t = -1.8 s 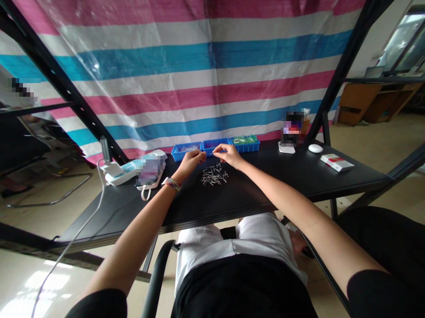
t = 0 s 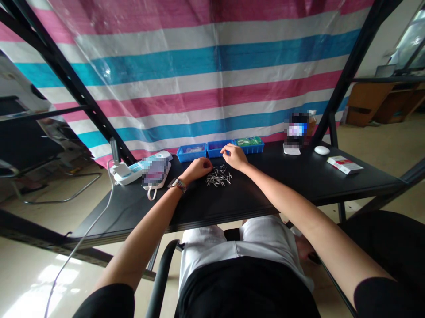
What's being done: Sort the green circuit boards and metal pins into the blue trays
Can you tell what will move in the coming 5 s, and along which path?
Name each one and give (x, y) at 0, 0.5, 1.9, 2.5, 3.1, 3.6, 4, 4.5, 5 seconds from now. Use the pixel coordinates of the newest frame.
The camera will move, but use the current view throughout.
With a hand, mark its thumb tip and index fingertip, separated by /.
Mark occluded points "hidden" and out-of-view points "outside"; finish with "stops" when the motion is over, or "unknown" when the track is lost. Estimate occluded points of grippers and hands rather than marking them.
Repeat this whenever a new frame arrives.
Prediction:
thin metal pin: hidden hidden hidden hidden hidden (207, 167) (212, 156) stops
left hand: (212, 169)/(212, 169) (213, 159)/(213, 159) (214, 158)/(210, 160) (211, 163)/(203, 166) (207, 173)/(205, 174) (206, 170)/(204, 170) (210, 155)/(208, 157) (212, 155)/(207, 158) (211, 155)/(205, 162)
right hand: (225, 153)/(221, 155) (216, 154)/(219, 158) (218, 153)/(220, 153) (222, 150)/(225, 150) (233, 143)/(231, 143) (227, 150)/(224, 152) (214, 154)/(217, 157) stops

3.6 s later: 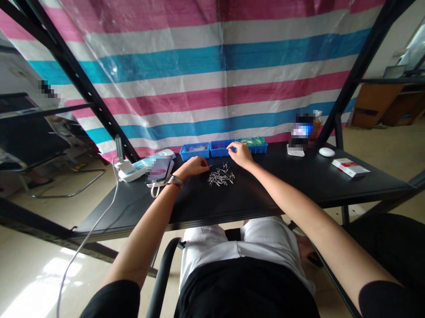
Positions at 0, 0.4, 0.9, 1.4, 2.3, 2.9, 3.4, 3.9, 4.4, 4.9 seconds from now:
thin metal pin: (210, 166) (215, 156) (216, 156) (215, 156) (225, 143) hidden hidden hidden hidden hidden
left hand: (208, 169)/(207, 169) (213, 154)/(211, 156) (215, 155)/(211, 157) (214, 154)/(208, 161) (213, 160)/(212, 162) (218, 169)/(223, 167) (219, 169)/(224, 163) (219, 168)/(223, 168) (217, 168)/(220, 169) (219, 163)/(219, 162)
right hand: (230, 150)/(227, 151) (217, 153)/(220, 157) (216, 156)/(221, 157) (218, 155)/(221, 154) (229, 144)/(232, 145) (227, 160)/(225, 160) (228, 163)/(223, 164) (228, 166)/(225, 167) (230, 165)/(223, 166) (228, 159)/(220, 155)

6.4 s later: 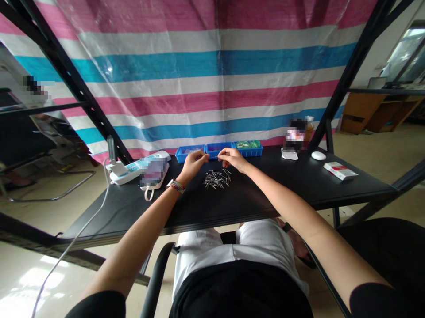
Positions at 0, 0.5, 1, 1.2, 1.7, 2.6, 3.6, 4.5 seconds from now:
thin metal pin: (213, 158) (214, 158) (215, 160) (218, 154) (227, 140) hidden hidden hidden
left hand: (210, 155)/(208, 161) (212, 156)/(208, 163) (213, 159)/(211, 161) (209, 159)/(210, 159) (212, 170)/(216, 170) (207, 170)/(208, 169) (214, 158)/(210, 160) (210, 160)/(208, 161)
right hand: (215, 156)/(219, 157) (215, 158)/(218, 157) (218, 160)/(220, 158) (223, 155)/(224, 154) (232, 144)/(229, 144) (226, 158)/(221, 162) (216, 160)/(217, 162) (215, 160)/(217, 158)

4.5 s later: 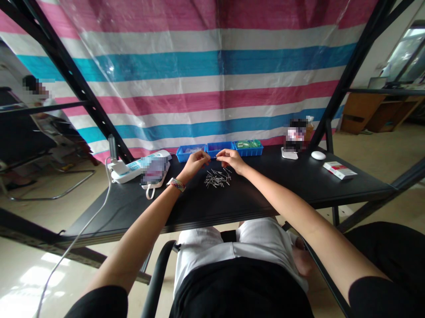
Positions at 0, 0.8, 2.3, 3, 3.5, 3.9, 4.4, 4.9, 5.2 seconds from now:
thin metal pin: hidden hidden (212, 166) (212, 156) (213, 156) (213, 157) (214, 158) (214, 158) (227, 146)
left hand: (211, 158)/(208, 160) (209, 162)/(209, 160) (212, 166)/(210, 166) (209, 155)/(204, 154) (209, 153)/(207, 157) (211, 155)/(207, 161) (211, 159)/(209, 160) (209, 160)/(209, 158) (209, 169)/(211, 169)
right hand: (216, 159)/(218, 157) (222, 155)/(224, 155) (229, 154)/(225, 151) (214, 157)/(218, 161) (217, 156)/(219, 157) (216, 157)/(218, 157) (218, 156)/(219, 156) (219, 157)/(220, 156) (229, 150)/(231, 151)

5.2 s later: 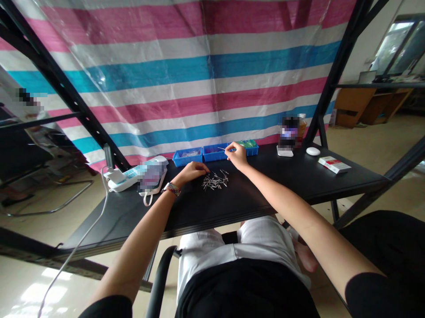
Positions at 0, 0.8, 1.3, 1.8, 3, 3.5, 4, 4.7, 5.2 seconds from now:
left hand: (206, 173)/(208, 173) (208, 175)/(211, 173) (207, 176)/(209, 173) (209, 170)/(210, 169) (208, 163)/(208, 163) (204, 158)/(201, 168) (206, 158)/(201, 166) (206, 159)/(203, 162) (205, 158)/(203, 162)
right hand: (224, 152)/(226, 153) (222, 157)/(219, 159) (222, 157)/(220, 158) (214, 159)/(216, 166) (212, 160)/(214, 165) (211, 163)/(213, 164) stops

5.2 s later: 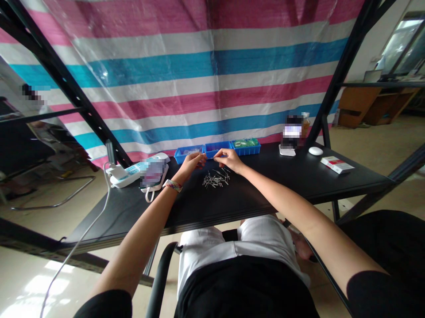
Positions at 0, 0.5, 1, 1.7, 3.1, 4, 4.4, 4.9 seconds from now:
left hand: (207, 155)/(205, 159) (208, 160)/(206, 158) (208, 162)/(207, 158) (207, 172)/(209, 171) (210, 161)/(207, 158) (210, 158)/(208, 164) stops
right hand: (211, 159)/(216, 159) (211, 161)/(215, 159) (215, 157)/(218, 157) (224, 154)/(219, 155) (213, 158)/(217, 158) stops

